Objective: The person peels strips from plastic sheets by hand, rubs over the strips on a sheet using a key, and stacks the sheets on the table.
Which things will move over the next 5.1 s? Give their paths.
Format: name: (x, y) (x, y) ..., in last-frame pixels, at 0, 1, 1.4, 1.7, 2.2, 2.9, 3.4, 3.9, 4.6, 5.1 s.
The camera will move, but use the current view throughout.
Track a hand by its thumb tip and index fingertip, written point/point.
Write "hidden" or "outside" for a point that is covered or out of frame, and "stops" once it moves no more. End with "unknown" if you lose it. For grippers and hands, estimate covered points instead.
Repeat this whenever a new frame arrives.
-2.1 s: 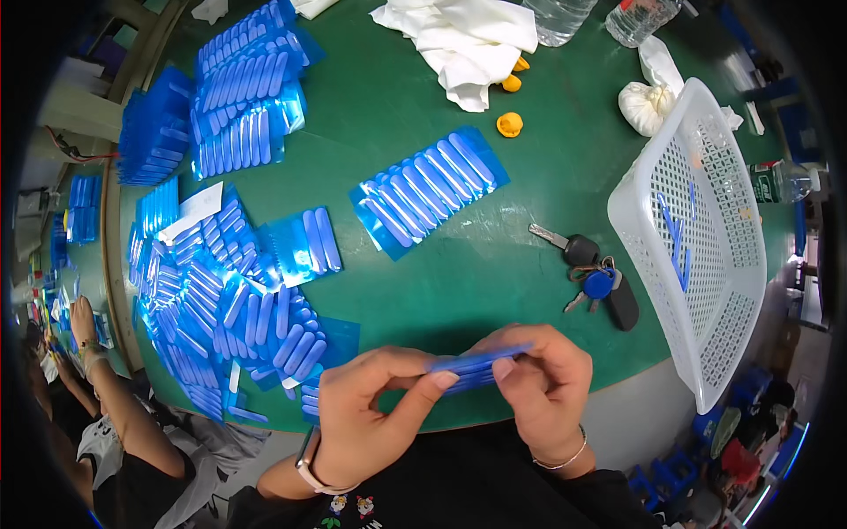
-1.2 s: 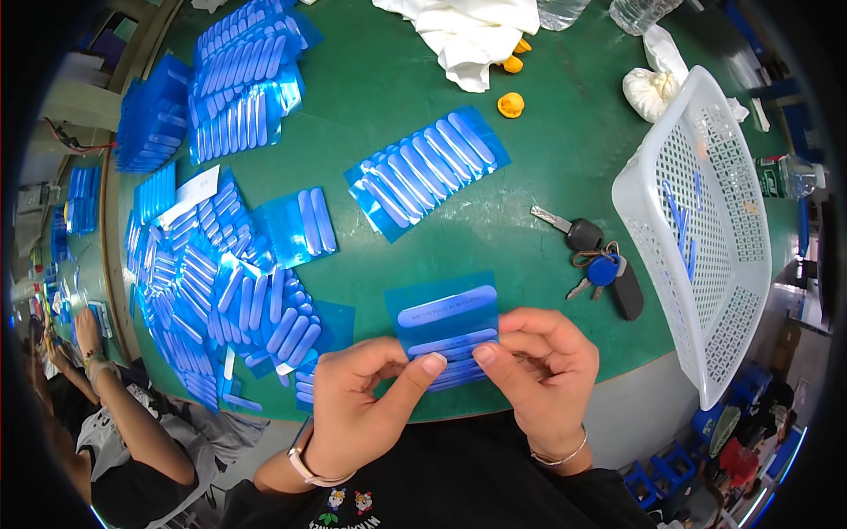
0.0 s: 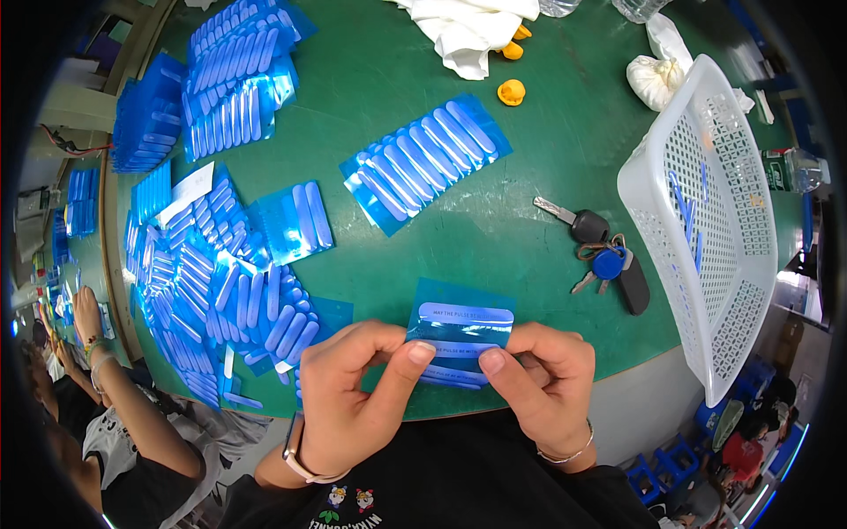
blue plastic sheet with strips: (458, 344) (464, 353) (448, 350) (446, 352) (460, 360) (551, 512) outside outside (528, 415) (491, 362)
blue rounded strip: (466, 315) (470, 332) (453, 327) (448, 330) (462, 339) hidden hidden hidden hidden (489, 343)
left hand: (426, 346)/(413, 350) (432, 347)/(422, 349) (424, 334)/(418, 335) (421, 334)/(413, 337) (438, 346)/(426, 357) outside outside outside (494, 464)/(481, 443) (467, 402)/(462, 372)
right hand: (479, 359)/(478, 349) (481, 368)/(492, 372) (478, 352)/(487, 348) (480, 337)/(483, 337) (481, 346)/(492, 347) (627, 478)/(618, 454) outside/(586, 514) outside/(509, 518) (596, 387)/(581, 387) (525, 335)/(523, 322)

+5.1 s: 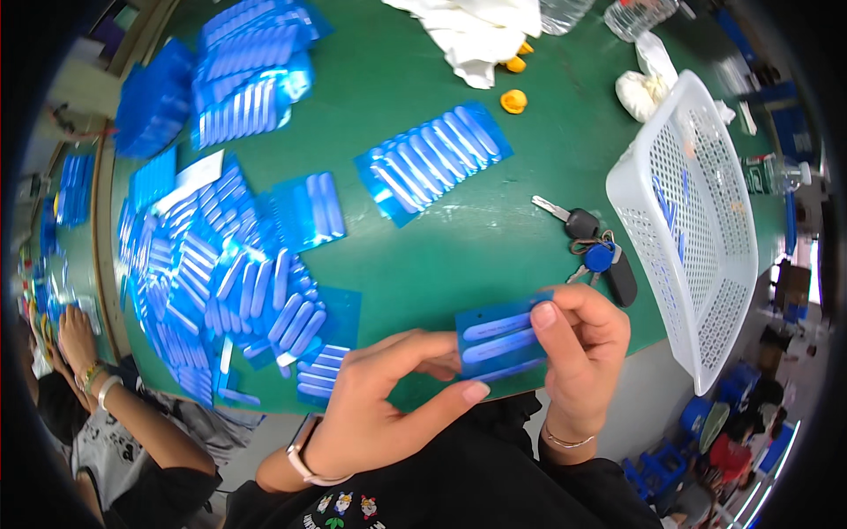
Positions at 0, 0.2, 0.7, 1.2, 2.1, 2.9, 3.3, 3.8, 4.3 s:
blue plastic sheet with strips: (500, 344) (505, 338) (494, 340) (469, 330) (465, 339) (465, 352) stops
blue rounded strip: (498, 325) (510, 326) (543, 319) (522, 326) (520, 335) (527, 334) (538, 349) (529, 329) (527, 331)
left hand: (478, 384)/(471, 356) (445, 365)/(442, 323) (448, 361)/(426, 290) (475, 414)/(506, 366) (472, 422)/(504, 367) (473, 424)/(510, 372) (474, 422)/(515, 371) (473, 416)/(516, 369) (479, 416)/(512, 367)
right hand: (532, 317)/(529, 305) (540, 313)/(542, 288) (568, 333)/(585, 310) (532, 358)/(538, 322) (551, 339)/(544, 313) (536, 346)/(543, 319) (540, 358)/(554, 339) (539, 325)/(544, 308) (530, 326)/(544, 309)

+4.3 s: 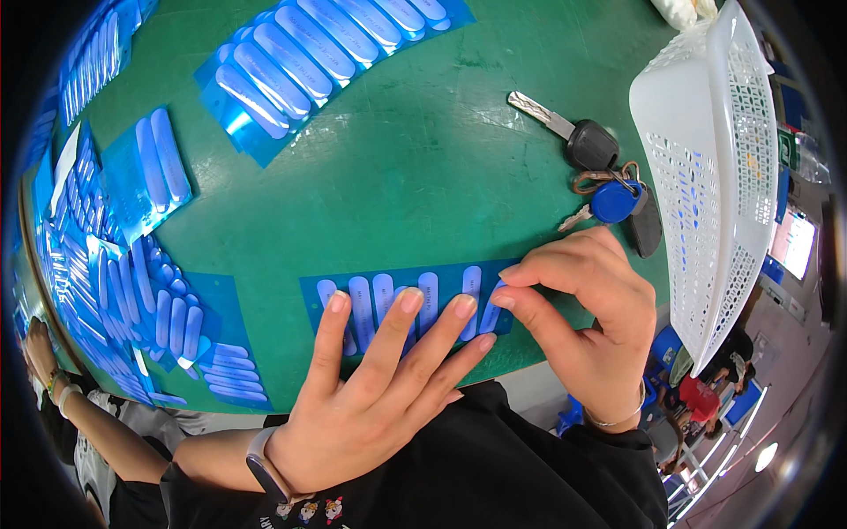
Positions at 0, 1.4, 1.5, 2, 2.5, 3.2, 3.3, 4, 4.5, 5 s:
blue plastic sheet with strips: (410, 308) (466, 282) (448, 255) (417, 294) (404, 307) (415, 300) (416, 301) (425, 304) (434, 296) (456, 279)
blue rounded strip: (494, 307) hidden hidden (494, 294) (489, 295) (481, 297) (480, 297) (499, 284) hidden hidden
left hand: (434, 395)/(474, 341) (494, 366)/(521, 314) (476, 361)/(503, 299) (441, 397)/(482, 351) (367, 396)/(381, 368) (392, 389)/(417, 349) (393, 388)/(418, 350) (396, 385)/(411, 346) (414, 388)/(426, 341) (442, 374)/(454, 317)
right hand: (499, 295)/(522, 277) (538, 256)/(589, 234) (521, 238)/(561, 202) (518, 257)/(538, 247) (441, 316)/(429, 279) (444, 328)/(422, 274) (445, 326)/(422, 271) (454, 290)/(466, 238) (452, 280)/(480, 234) (493, 256)/(514, 230)

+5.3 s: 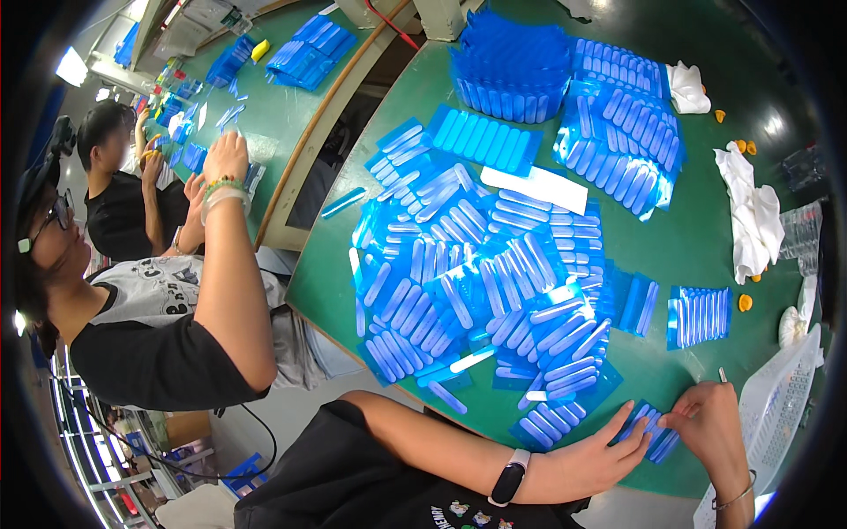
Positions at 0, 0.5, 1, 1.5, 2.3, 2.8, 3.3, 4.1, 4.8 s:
blue plastic sheet with strips: (648, 431) (651, 425) (608, 445) (601, 451) (602, 450) (599, 450) (594, 454) (626, 480) (628, 452)
blue rounded strip: hidden hidden hidden (626, 465) (631, 460) (628, 465) (631, 469) (651, 460) (644, 430)
left hand: (609, 475)/(641, 443) (600, 473)/(623, 442) (565, 480)/(592, 461) (563, 473)/(589, 467) (562, 475)/(587, 466) (556, 472)/(583, 469) (559, 475)/(584, 474) (603, 485)/(611, 472) (622, 436)/(618, 430)
right hand: (665, 424)/(680, 418) (660, 421)/(677, 411) (627, 460)/(646, 442) (586, 483)/(612, 460) (605, 472)/(616, 455) (607, 473)/(613, 454) (614, 479)/(633, 454) (637, 476)/(647, 454) (637, 452)/(643, 447)

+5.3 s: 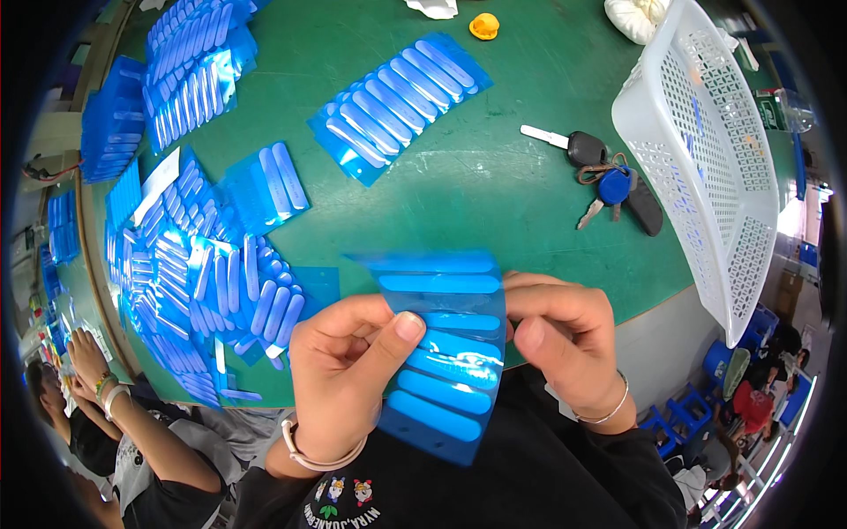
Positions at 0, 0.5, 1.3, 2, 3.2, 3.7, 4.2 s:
blue plastic sheet with strips: (443, 350) (469, 330) (462, 333) (461, 333) (437, 291) (232, 370) (207, 378)
blue rounded strip: (441, 283) (468, 260) (463, 267) (466, 289) (417, 226) (193, 321) (169, 362)
left hand: (411, 320)/(415, 304) (431, 332)/(425, 294) (422, 322)/(417, 298) (423, 314)/(415, 304) (396, 312)/(407, 298) (201, 368)/(207, 338) (184, 384)/(183, 359)
right hand: (491, 351)/(478, 317) (512, 327)/(509, 316) (506, 335)/(497, 325) (494, 334)/(488, 310) (471, 342)/(490, 344) (340, 267)/(327, 252) (248, 257)/(232, 244)

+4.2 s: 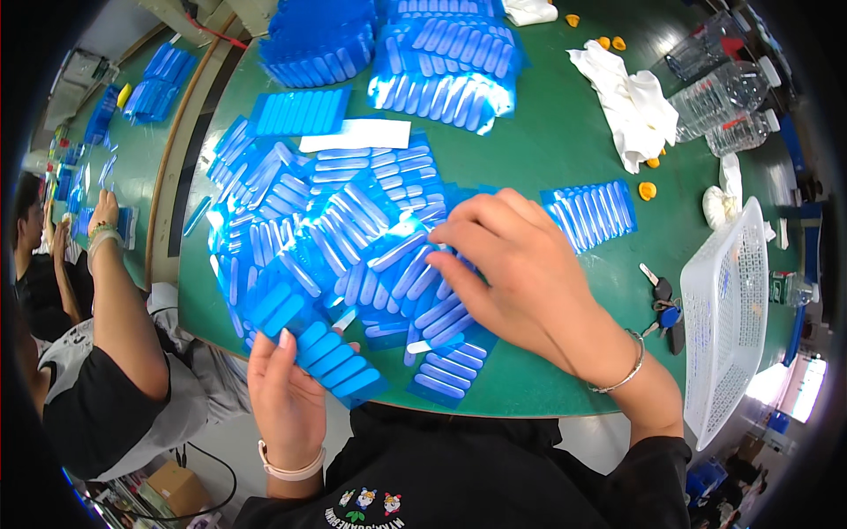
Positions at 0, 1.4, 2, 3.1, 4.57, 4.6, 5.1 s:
blue plastic sheet with strips: (312, 341) (411, 291) (521, 336) (552, 379) (534, 377) (536, 377) (539, 369)
blue rounded strip: (269, 304) hidden (505, 291) (555, 337) (557, 336) (560, 338) (558, 327)
blue rounded strip with white back: hidden (685, 272) (614, 259) (637, 358) (571, 413) (572, 415) (567, 431)
left hand: (278, 336)/(289, 309) (382, 291)/(406, 262) (500, 323)/(509, 299) (527, 360)/(546, 359) (552, 342)/(538, 387) (559, 343)/(539, 388) (559, 335)/(548, 382)
right hand: (452, 260)/(451, 243) (694, 347)/(705, 331) (632, 302)/(637, 285) (640, 349)/(637, 323) (542, 439)/(564, 440) (544, 438)/(563, 443) (526, 454)/(543, 469)

